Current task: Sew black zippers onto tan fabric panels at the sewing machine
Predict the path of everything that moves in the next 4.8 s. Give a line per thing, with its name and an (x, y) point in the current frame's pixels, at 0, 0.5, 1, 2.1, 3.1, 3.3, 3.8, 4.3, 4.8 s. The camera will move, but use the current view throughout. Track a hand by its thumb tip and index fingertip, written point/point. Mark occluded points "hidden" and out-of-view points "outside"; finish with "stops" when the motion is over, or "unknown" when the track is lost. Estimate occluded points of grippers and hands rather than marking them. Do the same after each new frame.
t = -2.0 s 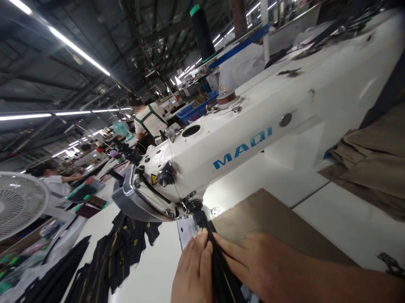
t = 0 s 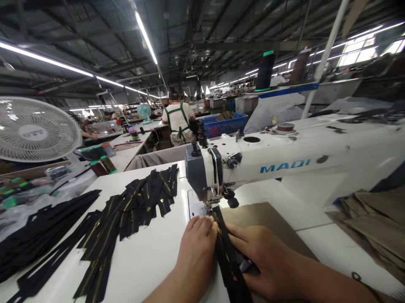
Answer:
black zipper with gold teeth: (228, 257) (225, 247) (225, 246) (222, 239) (221, 235) (221, 235) (221, 236) (221, 235) (218, 222)
tan fabric panel: (263, 221) (261, 216) (260, 215) (256, 211) (261, 229) (260, 228) (261, 232) (259, 228) (253, 214)
metal thread snips: (244, 264) (245, 262) (243, 260) (235, 240) (254, 299) (255, 301) outside outside (243, 268)
left hand: (216, 237)/(222, 230) (212, 231)/(220, 225) (212, 229)/(220, 225) (209, 234)/(219, 227) (212, 247)/(218, 229) (212, 244)/(219, 230) (214, 255)/(225, 245) (216, 254)/(226, 244) (210, 235)/(219, 230)
right hand: (239, 277)/(216, 240) (235, 271)/(213, 233) (235, 272)/(212, 233) (232, 247)/(213, 223) (255, 285)/(229, 264) (255, 284)/(229, 262) (257, 290)/(228, 265) (261, 295)/(230, 268) (245, 257)/(223, 243)

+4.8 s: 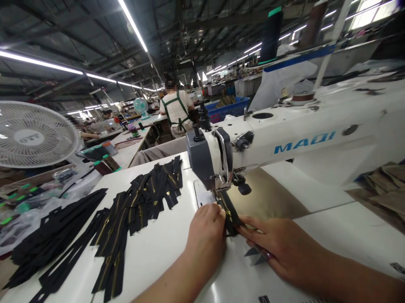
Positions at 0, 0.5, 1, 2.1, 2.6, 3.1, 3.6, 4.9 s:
black zipper with gold teeth: (227, 210) (222, 202) stops
tan fabric panel: (265, 199) (257, 192) (257, 191) (263, 185) (258, 189) stops
metal thread snips: (257, 254) (244, 240) (250, 234) hidden (246, 231) (245, 231) (247, 227) (246, 233)
left hand: (220, 224)/(228, 218) (214, 219)/(224, 210) (218, 216)/(226, 214) (223, 220)/(232, 213) (219, 215)/(227, 215) (219, 214)/(226, 213) (226, 215)/(228, 215) (222, 216)/(229, 215)
right hand: (258, 243)/(234, 231) (250, 232)/(225, 218) (246, 224)/(233, 222) (225, 190)/(228, 191) (250, 224)/(231, 218) (251, 225)/(230, 219) (252, 225)/(233, 221) (253, 229)/(235, 226)

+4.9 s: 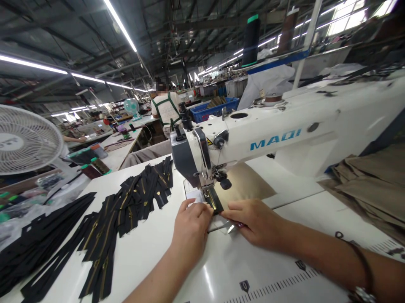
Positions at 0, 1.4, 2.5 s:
tan fabric panel: (244, 185) (240, 182) (240, 176)
metal thread snips: (232, 226) (222, 214) (217, 204)
right hand: (238, 223)/(222, 221) (222, 208)/(216, 211) (217, 198)/(215, 200)

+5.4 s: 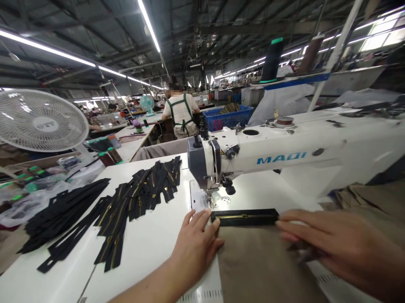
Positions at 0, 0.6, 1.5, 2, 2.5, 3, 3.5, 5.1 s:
black zipper with gold teeth: (245, 217) (230, 217) (227, 203) (227, 199) (246, 198) (227, 212) (221, 205) (239, 198)
tan fabric panel: (263, 265) (262, 268) (254, 246) (250, 242) (229, 193) (241, 195) (241, 187) (239, 185)
metal thread snips: (305, 254) (239, 238) (225, 204) (226, 201) (242, 208) (232, 224) (225, 218) hidden
left hand: (217, 238)/(222, 222) (210, 223)/(217, 221) (214, 208)/(214, 212) (208, 221)/(210, 216) unknown
right hand: (281, 232)/(264, 227) (238, 220)/(239, 225) (227, 209)/(232, 210) (229, 203)/(231, 206) (247, 200)/(237, 202) (238, 213)/(232, 218) (228, 210)/(227, 216) unknown

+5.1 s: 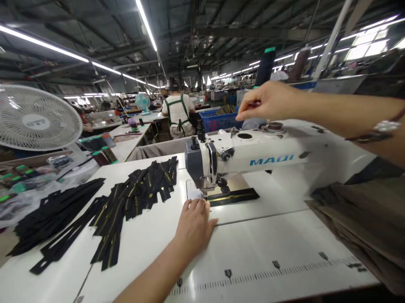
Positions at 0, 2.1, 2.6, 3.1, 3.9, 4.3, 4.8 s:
tan fabric panel: (233, 184) (232, 183) (231, 184) (226, 190) (223, 191) (233, 186) (235, 187)
metal thread snips: hidden hidden hidden (232, 185) (228, 189) (221, 218) (223, 220)

